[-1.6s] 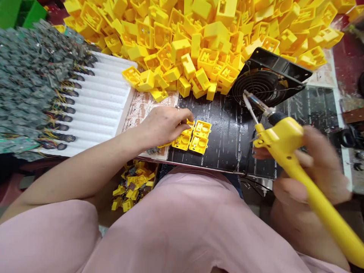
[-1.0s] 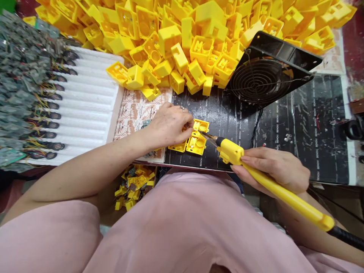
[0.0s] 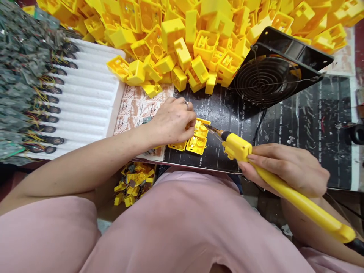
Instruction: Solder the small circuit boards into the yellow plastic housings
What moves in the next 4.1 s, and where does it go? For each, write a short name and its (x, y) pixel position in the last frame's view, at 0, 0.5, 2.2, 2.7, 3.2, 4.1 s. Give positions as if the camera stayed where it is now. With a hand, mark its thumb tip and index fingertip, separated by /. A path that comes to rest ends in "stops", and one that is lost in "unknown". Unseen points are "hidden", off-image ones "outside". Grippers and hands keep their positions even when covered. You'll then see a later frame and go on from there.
yellow soldering gun: (259, 167) (258, 161) hidden hidden hidden (268, 172)
small wired circuit board: hidden hidden hidden hidden (106, 111) (182, 155)
left hand: (191, 126)/(188, 127) (185, 119)/(184, 123) (196, 121)/(199, 117) (40, 143)/(50, 146) (122, 118)/(113, 119) (195, 148)/(187, 134)
right hand: (243, 163)/(247, 166) (241, 155)/(258, 138) unknown

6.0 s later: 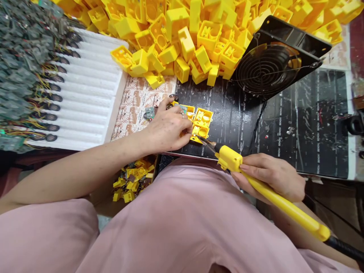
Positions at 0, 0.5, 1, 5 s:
yellow soldering gun: hidden (247, 177) hidden (267, 153)
left hand: (189, 131)/(184, 137) (190, 131)/(185, 136) (189, 130)/(183, 137) (109, 192)/(127, 176)

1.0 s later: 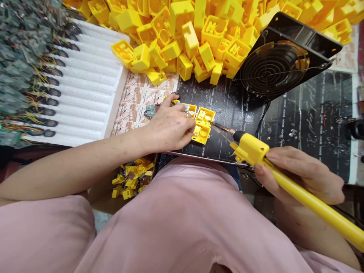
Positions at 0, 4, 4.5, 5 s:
yellow soldering gun: hidden (269, 156) (300, 154) (268, 141)
left hand: (190, 129)/(184, 136) (107, 190)/(126, 174) (168, 71)/(161, 58) (192, 133)/(201, 129)

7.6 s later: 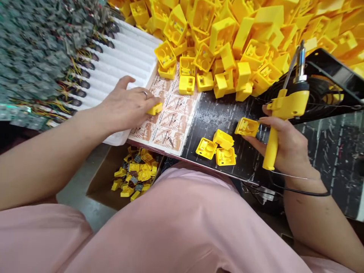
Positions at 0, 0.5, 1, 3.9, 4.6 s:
yellow soldering gun: (280, 118) (287, 133) (273, 128) (293, 170) (297, 168)
yellow plastic housing: (155, 108) (179, 123) (205, 140) stops
yellow plastic housing: (224, 139) (224, 139) (216, 128) (227, 131) (227, 131)
yellow plastic housing: (247, 127) (249, 139) (239, 135) (245, 137) (245, 137)
small wired circuit board: hidden hidden hidden (153, 119) (187, 127)
left hand: (151, 112)/(161, 105) (210, 138)/(213, 125) (213, 119)/(216, 108) (154, 118)/(159, 118) (195, 126)/(194, 128)
right hand: (244, 139)/(258, 121) (245, 149)/(264, 131) (241, 143)/(256, 126) (269, 172)/(334, 150) (292, 157)/(308, 145)

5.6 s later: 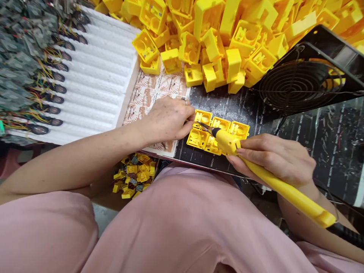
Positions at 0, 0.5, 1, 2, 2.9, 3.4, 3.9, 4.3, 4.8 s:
yellow soldering gun: (250, 161) (258, 157) (265, 153) (263, 158) hidden hidden (257, 156) (256, 156) (271, 166)
small wired circuit board: hidden hidden hidden hidden hidden hidden (97, 146) (218, 148) (228, 146)
left hand: (188, 120)/(186, 121) (188, 120)/(186, 122) (191, 112)/(191, 113) (196, 111)/(193, 112) (193, 128)/(194, 131) (32, 133)/(46, 144) (62, 132)/(82, 135) (206, 142)/(197, 143) (220, 152)/(220, 153)

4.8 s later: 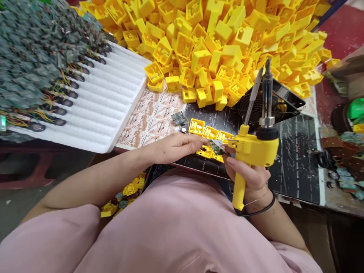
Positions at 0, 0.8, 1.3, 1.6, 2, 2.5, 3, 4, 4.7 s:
yellow soldering gun: (247, 159) (255, 162) (297, 177) (307, 184) (313, 180) (295, 164) (276, 161) (265, 171) (263, 169)
small wired circuit board: (217, 145) (232, 150) (257, 157) (266, 162) (267, 175) (249, 169) (238, 155) (234, 157) (235, 161)
left hand: (210, 147)/(210, 152) (226, 149)/(221, 149) (253, 156)/(248, 158) (259, 158)/(253, 159) (285, 168)/(265, 165) (275, 162)/(252, 165) (245, 142)/(239, 145) (229, 146)/(232, 148) (232, 150)/(245, 155)
right hand: (222, 156)/(219, 163) (229, 158)/(242, 159) (255, 171)/(292, 170) (275, 174)/(301, 181) (273, 169)/(303, 175) (258, 156)/(281, 157) (241, 159)/(270, 157) (235, 163)/(253, 168) (234, 163)/(252, 167)

